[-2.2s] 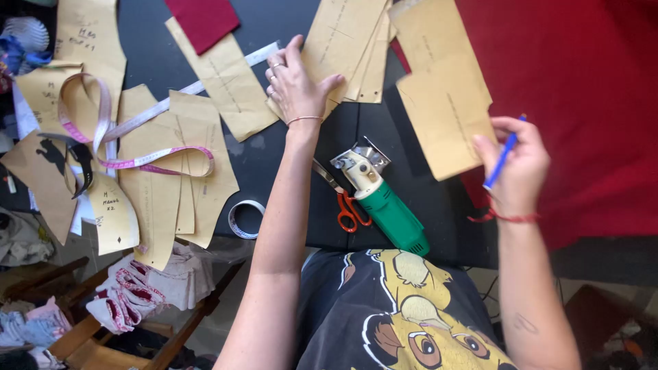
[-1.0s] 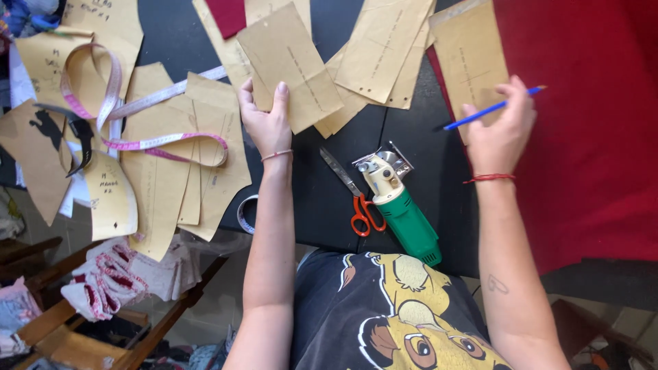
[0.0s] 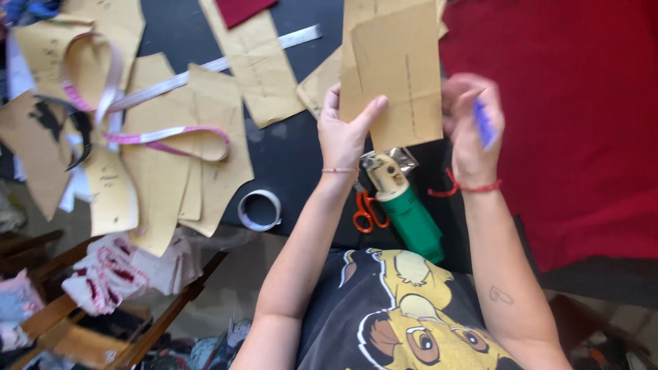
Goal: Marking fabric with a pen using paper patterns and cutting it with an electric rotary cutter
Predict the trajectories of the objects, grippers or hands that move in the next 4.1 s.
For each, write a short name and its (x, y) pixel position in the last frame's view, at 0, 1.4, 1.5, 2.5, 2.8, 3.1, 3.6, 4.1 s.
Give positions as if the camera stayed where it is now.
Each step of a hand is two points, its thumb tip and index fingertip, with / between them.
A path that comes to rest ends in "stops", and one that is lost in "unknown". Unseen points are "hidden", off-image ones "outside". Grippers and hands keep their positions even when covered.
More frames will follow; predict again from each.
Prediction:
blue pen: (483, 121) (535, 115) (538, 105) (521, 97) (553, 97) (480, 87) (449, 84) (464, 80)
short brown paper pattern: (399, 77) (514, 163) stops
brown paper pattern with one hole: hidden (485, 66) (485, 63) (478, 61) (512, 44) (442, 31) (428, 23) (444, 21)
brown paper pattern with two holes: hidden hidden hidden hidden hidden hidden (403, 81) (419, 81)
left hand: (383, 100)/(358, 84) (475, 114)/(455, 77) (454, 109)/(445, 61) (489, 96)/(492, 30) (414, 64)/(422, 20) (380, 80)/(330, 44) (392, 86)/(396, 69) (332, 42)/(319, 39)
right hand: (472, 90)/(456, 84) (521, 98)/(538, 86) (521, 91)/(538, 77) (506, 88)/(519, 75) (536, 83)/(558, 70) (463, 72)/(485, 61) (431, 66)/(454, 49) (452, 64)/(476, 43)

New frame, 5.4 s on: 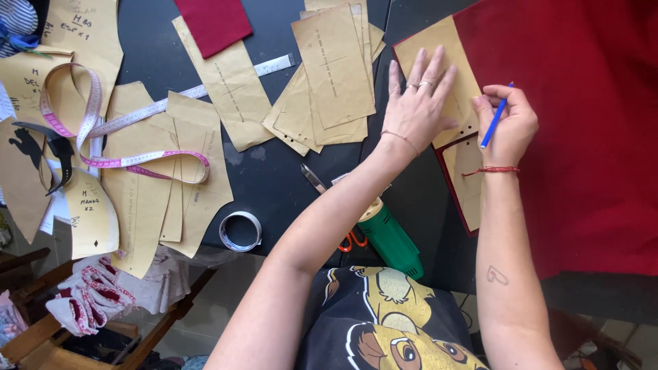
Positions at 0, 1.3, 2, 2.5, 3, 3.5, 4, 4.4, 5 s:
blue pen: (496, 118) (480, 44) (523, 145) (515, 136) (537, 116) (598, 182) (514, 189) (511, 189) (560, 197)
short brown paper pattern: (466, 182) (466, 182) (466, 182) (466, 182) (466, 182) (466, 182) (482, 171) (481, 171) (486, 179)
brown paper pattern with two holes: (437, 82) (437, 79) (442, 80) (447, 84) (444, 83) (445, 82) (443, 83) (446, 82) (450, 80)
left hand: (455, 127)/(454, 65) (447, 131)/(449, 70) (450, 130)/(467, 71) (434, 149)/(475, 65) (433, 150)/(470, 66) (433, 144)/(466, 71) (424, 123)/(469, 116) (450, 147)/(471, 119) (455, 152)/(471, 120)
right hand: (475, 99)/(486, 90) (476, 42)/(468, 30) (514, 142)/(503, 134) (474, 138)/(474, 134) (496, 118)/(499, 118) (568, 167)/(571, 158) (462, 184)/(479, 176) (459, 184)/(475, 175) (516, 191)/(519, 179)

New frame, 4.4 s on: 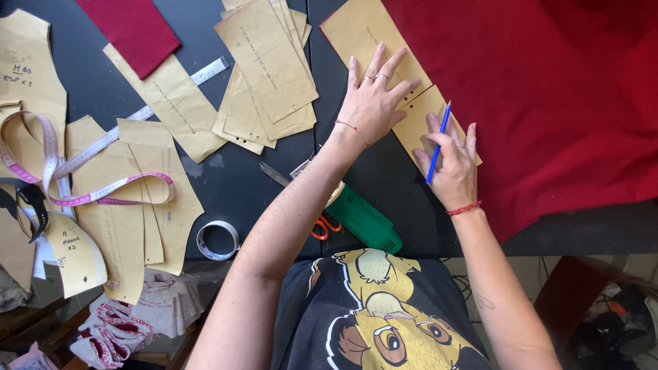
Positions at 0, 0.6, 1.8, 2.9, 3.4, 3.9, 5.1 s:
blue pen: (438, 143) (479, 141) (497, 167) (503, 158) (558, 148) (547, 151) (547, 151)
green electric rotary cutter: (356, 211) (356, 211) (356, 211) (356, 211) (356, 211) (367, 221) (434, 271)
short brown paper pattern: (430, 134) (438, 140) (433, 139) (430, 137) (432, 138) (428, 111) (350, 191)
brown paper pattern with two holes: (374, 51) (378, 49) (383, 58) (383, 58) (383, 58) (383, 58) (374, 77)
left hand: (403, 116)/(415, 83) (409, 121)/(415, 85) (442, 172)/(449, 129) (432, 190)/(472, 137) (442, 198)/(471, 136) (393, 135)/(433, 122) (388, 147)/(398, 100)
right hand: (414, 151)/(426, 138) (468, 145)/(469, 133) (491, 156)/(484, 149) (476, 167)/(477, 165) (532, 160)/(551, 174) (382, 237)/(386, 207) (403, 260)/(419, 259)

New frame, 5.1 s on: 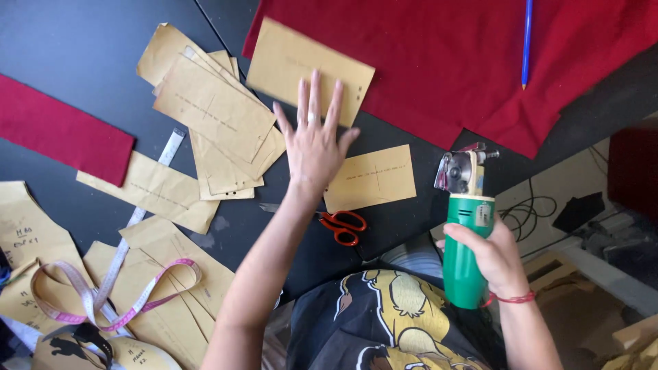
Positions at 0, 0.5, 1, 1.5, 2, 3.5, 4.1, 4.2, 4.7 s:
green electric rotary cutter: (468, 226) (441, 212) (447, 191) (489, 153) (540, 114) (365, 5) outside outside (463, 27)
brown paper pattern with two holes: (311, 72) (299, 134) stops
left hand: (359, 130)/(342, 81) (415, 152)/(428, 123) (409, 151)/(423, 136) (419, 153)/(417, 142) (430, 148)/(435, 131) (425, 147)/(428, 136) (428, 123)/(429, 118) (440, 131)/(436, 129) (467, 157)/(465, 153)
right hand: (430, 231)/(447, 221) (409, 196)/(435, 196) (423, 165)/(437, 169) (460, 145)/(468, 142) (530, 135)/(523, 105) (334, 36)/(343, 22) (406, 4)/outside outside (507, 34)/(451, 30)

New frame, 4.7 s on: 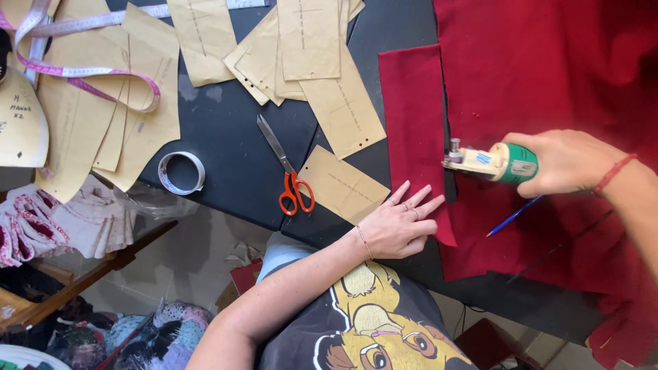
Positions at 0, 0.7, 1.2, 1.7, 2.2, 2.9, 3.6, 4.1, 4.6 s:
green electric rotary cutter: (504, 162) (488, 148) (461, 149) (437, 154) (490, 193) (484, 215) stops
short brown paper pattern: (343, 186) (343, 186) (343, 186) (343, 186) (343, 186) (343, 186) (361, 205) (657, 363) hidden
small red fabric piece: hidden hidden hidden (419, 207) (414, 223) (295, 134) (374, 200) (625, 366) hidden
left hand: (426, 236)/(427, 232) (420, 237)/(421, 234) (418, 235)/(416, 234) (415, 234)/(415, 230) (404, 249)/(417, 242) (302, 158)/(308, 154) (358, 176)/(352, 173) (416, 205)/(414, 205) (406, 80)/(393, 40)
right hand: (526, 193)/(500, 154) (511, 178)/(497, 147) (481, 178)/(467, 147) (455, 181)/(442, 150) (472, 223)/(489, 176) (460, 207)/(494, 209) (387, 217)/(401, 214) (590, 361)/outside (478, 237)/(475, 230)

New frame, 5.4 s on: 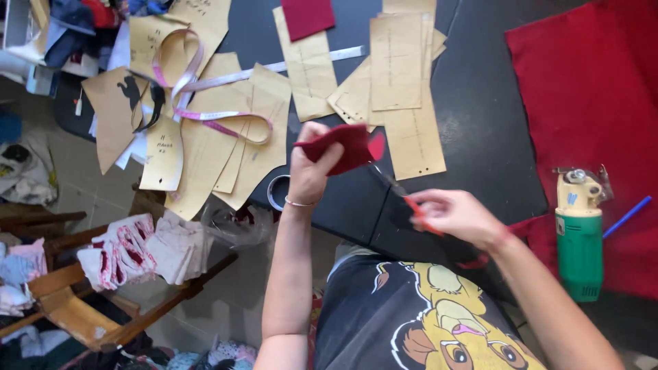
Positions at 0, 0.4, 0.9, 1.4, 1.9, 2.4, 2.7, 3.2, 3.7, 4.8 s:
orange-handled scissors: (405, 197) (480, 252) (480, 269) (477, 270) (477, 268) (467, 260) (475, 240) (500, 198) (518, 197) (518, 197)
brown paper pattern with one hole: (396, 62) (396, 62) (396, 62) (396, 62) (396, 62) (396, 62) (396, 62) (396, 62) (397, 58) (448, 188)
rectangular red fabric piece: (344, 147) (385, 183) (395, 185) (420, 221) (431, 232) (439, 245) (428, 236) (442, 177) (450, 195) (442, 183)
left hand: (338, 143)/(325, 141) (385, 179)/(382, 168) (396, 188)/(394, 175) (414, 233)/(435, 224) (430, 244)/(441, 241) (438, 251)/(451, 246) (431, 241)/(436, 230) (447, 174)/(451, 167) (406, 116)/(411, 67) (444, 164)/(439, 144)
right hand: (417, 224)/(410, 202) (513, 294)/(462, 283) (517, 309)/(459, 291) (517, 308)/(444, 275) (489, 302)/(445, 271) (461, 311)/(464, 285) (463, 291)/(455, 257) (492, 230)/(510, 205) (467, 190)/(489, 159) (467, 188)/(480, 181)

